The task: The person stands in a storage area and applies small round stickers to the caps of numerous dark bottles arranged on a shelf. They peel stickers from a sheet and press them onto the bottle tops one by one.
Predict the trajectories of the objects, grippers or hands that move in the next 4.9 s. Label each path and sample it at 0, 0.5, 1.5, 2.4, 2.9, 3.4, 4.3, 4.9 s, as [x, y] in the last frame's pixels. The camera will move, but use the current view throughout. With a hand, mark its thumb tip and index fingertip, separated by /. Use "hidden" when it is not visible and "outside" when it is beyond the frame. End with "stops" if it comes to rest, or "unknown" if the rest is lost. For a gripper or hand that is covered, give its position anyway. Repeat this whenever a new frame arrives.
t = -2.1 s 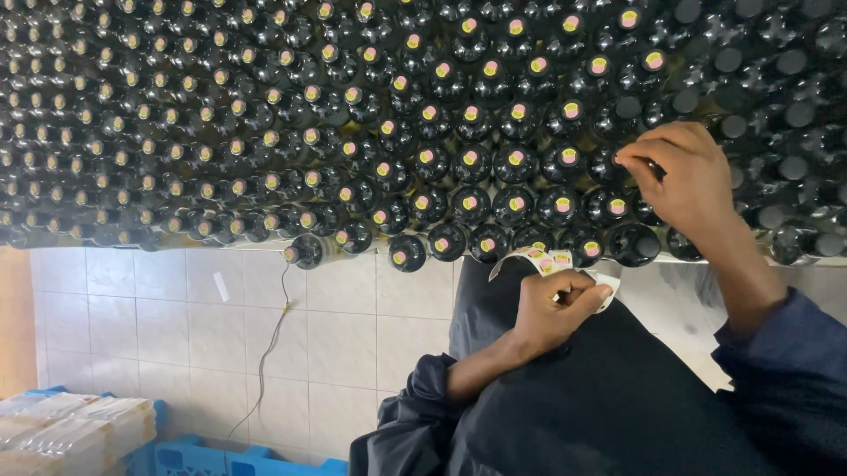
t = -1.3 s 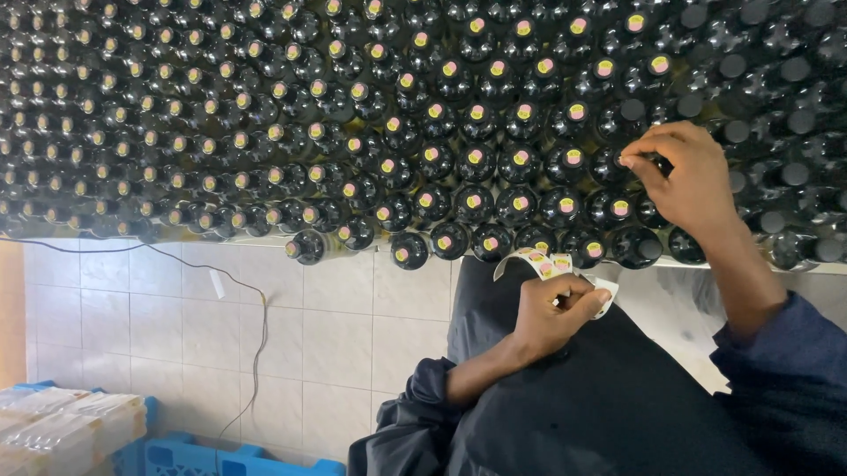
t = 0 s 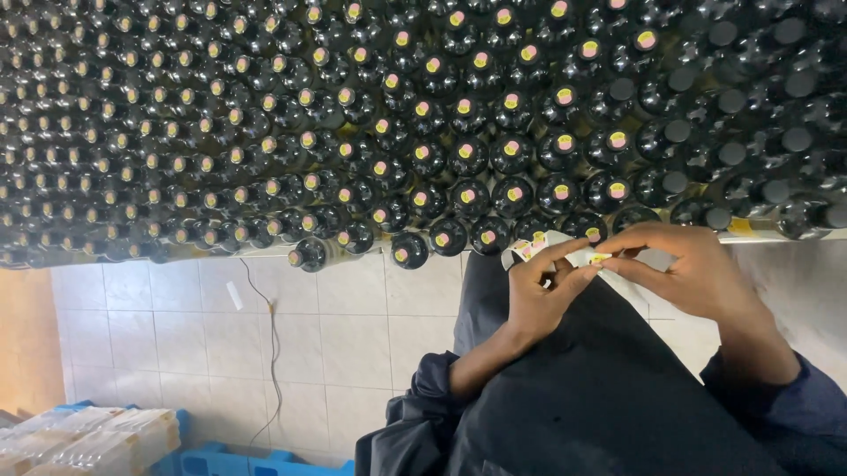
white sticker sheet strip: [549, 245] [558, 245] [560, 248] [564, 245] [564, 245] [561, 241] [566, 243] [570, 249]
round yellow-pink sticker: [600, 257] [600, 264] [680, 132] [678, 132] [670, 130] [679, 130] stops
round yellow-pink sticker: hidden hidden hidden hidden hidden hidden [614, 266] [678, 185]
left hand: [593, 269]/[589, 247] [599, 273]/[594, 265] [599, 275]/[595, 281] [601, 274]/[597, 277] [602, 274]/[597, 278] [596, 263]/[593, 271] [613, 274]/[605, 275] [614, 279]/[602, 288]
right hand: [611, 264]/[600, 250] [613, 268]/[605, 259] [682, 131]/[686, 131] [679, 129]/[683, 129] [669, 120]/[687, 116] [637, 232]/[634, 215] [633, 257]/[628, 253] [686, 179]/[683, 184]

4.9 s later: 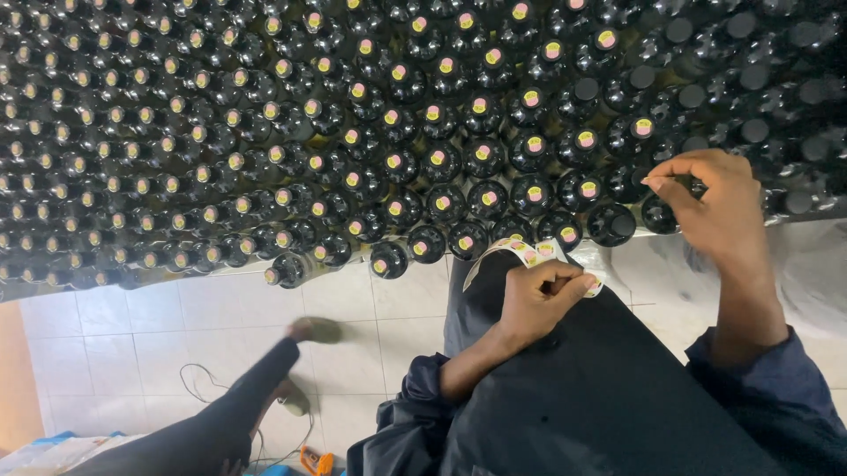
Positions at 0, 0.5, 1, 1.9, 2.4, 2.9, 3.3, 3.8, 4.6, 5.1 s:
round yellow-pink sticker: hidden hidden hidden [592, 262] [642, 233] [622, 230] [624, 226] stops
left hand: [590, 278]/[580, 288] [590, 277]/[580, 289] [590, 278]/[578, 292] [578, 276]/[577, 267] [586, 293]/[575, 301] [583, 291]/[574, 300] [587, 290]/[577, 297] [588, 288]/[577, 295] [577, 278]/[575, 267] [573, 276]/[571, 267]
right hand: [653, 175]/[651, 180] [645, 175]/[649, 176] [643, 165]/[656, 173] [590, 268]/[585, 255] [645, 240]/[646, 233] [628, 229]/[628, 225] [624, 232]/[643, 203] [647, 219]/[632, 217] [589, 274]/[583, 256] [587, 276]/[581, 262]

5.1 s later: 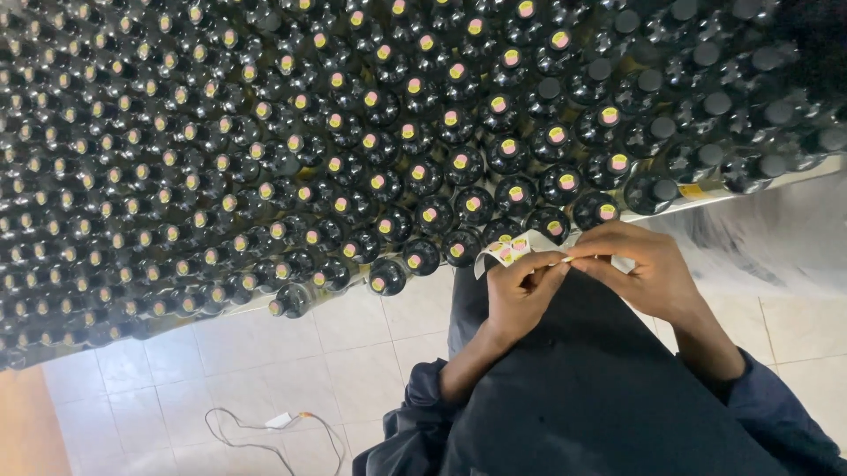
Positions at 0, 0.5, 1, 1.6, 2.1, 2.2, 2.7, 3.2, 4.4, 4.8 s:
white sticker sheet strip: [524, 245] [528, 246] [530, 249] [524, 245] [527, 243] [529, 243] [515, 233] [513, 242] stops
round yellow-pink sticker: [568, 258] [668, 159] [613, 68] [608, 64] [604, 60] [608, 66] [600, 69] stops
round yellow-pink sticker: hidden hidden hidden hidden hidden hidden [564, 238] [564, 247] [556, 83] [557, 84]
left hand: [564, 266]/[560, 257] [569, 273]/[565, 276] [570, 272]/[566, 282] [564, 265]/[562, 272] [566, 264]/[561, 274] [566, 263]/[560, 274] [552, 251]/[554, 254] [558, 263]/[553, 245] [551, 276]/[549, 276] [553, 271]/[551, 276]
right hand: [575, 263]/[566, 250] [664, 155]/[666, 156] [613, 62]/[610, 68] [607, 61]/[609, 58] [601, 58]/[601, 58] [613, 51]/[606, 55] [565, 254]/[551, 237] [566, 258]/[564, 243] [551, 80]/[557, 81] [553, 87]/[558, 53]

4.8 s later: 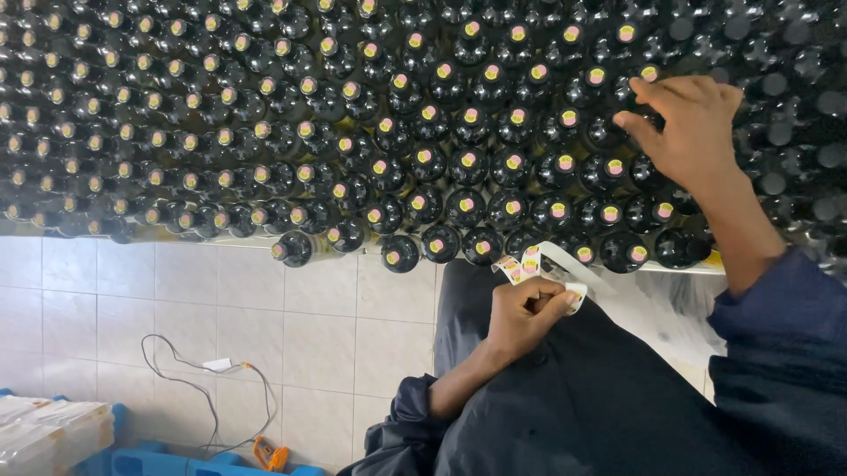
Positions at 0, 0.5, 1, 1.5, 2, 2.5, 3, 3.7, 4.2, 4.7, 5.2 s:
white sticker sheet strip: [535, 260] [533, 260] [531, 251] [540, 254] [546, 251] [548, 248] [547, 250] [543, 249] [539, 249] [543, 250] [535, 245]
round yellow-pink sticker: hidden hidden [584, 274] [586, 276] [727, 76] [719, 79] [706, 72] [718, 79] stops
round yellow-pink sticker: hidden hidden hidden hidden hidden hidden hidden [589, 273] [591, 266] [637, 160] [684, 28]
left hand: [572, 297]/[566, 300] [571, 286]/[563, 295] [574, 285]/[568, 261] [572, 282]/[567, 284] [577, 277]/[573, 281] [579, 273]/[574, 275] [579, 276]/[574, 280] [576, 273]/[575, 278] [573, 278]/[573, 268] [578, 279]/[562, 294] [567, 270]/[549, 292]
right hand: [619, 121]/[632, 90] [623, 136]/[617, 130] [588, 279]/[583, 268] [595, 266]/[586, 261] [727, 71]/[729, 82] [713, 75]/[722, 81] [701, 77]/[717, 63] [586, 289]/[574, 267] [583, 277]/[579, 262] [641, 156]/[637, 152] [691, 14]/[686, 31]

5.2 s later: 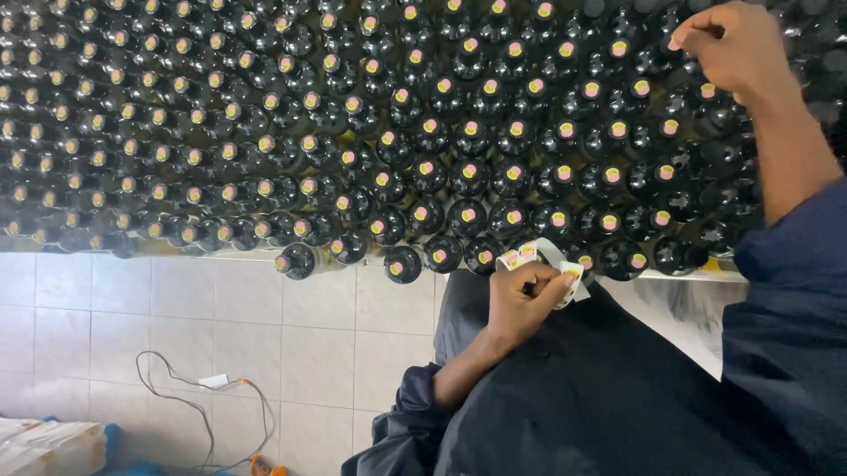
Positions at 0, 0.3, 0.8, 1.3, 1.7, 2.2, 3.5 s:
white sticker sheet strip: [537, 253] [539, 249] [540, 250] [539, 250] [542, 254] [535, 263] [519, 264]
round yellow-pink sticker: hidden hidden hidden hidden [581, 273] [577, 285] outside
left hand: [570, 276]/[552, 298] [572, 274]/[557, 293] [573, 275]/[558, 294] [569, 271]/[559, 288] [574, 281]/[569, 285] [572, 292]/[570, 288] [557, 284]/[541, 304]
right hand: [681, 30]/[677, 46] [676, 33]/[672, 44] [668, 45]/[686, 9] [668, 76]/[666, 64] [585, 280]/[576, 269] [582, 290]/[575, 283] outside/[639, 2]

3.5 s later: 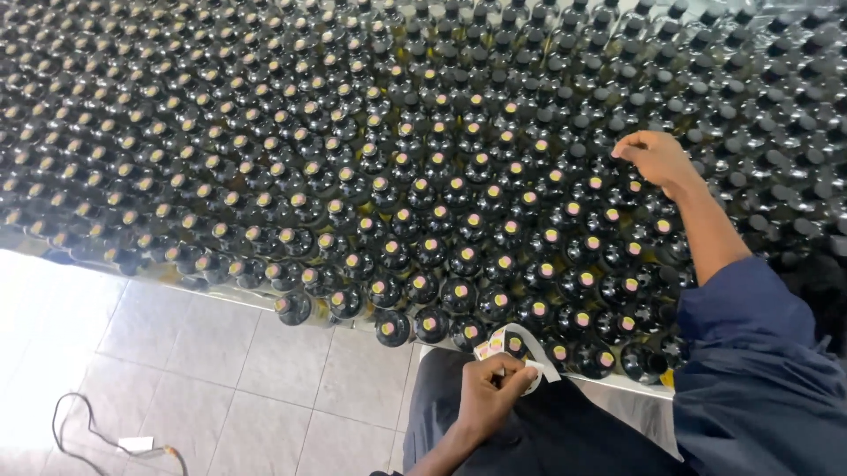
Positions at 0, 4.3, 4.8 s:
white sticker sheet strip: [503, 344] [511, 351] [538, 364]
left hand: [535, 366]/[519, 386] [561, 378]/[547, 385] [579, 389]/[570, 399]

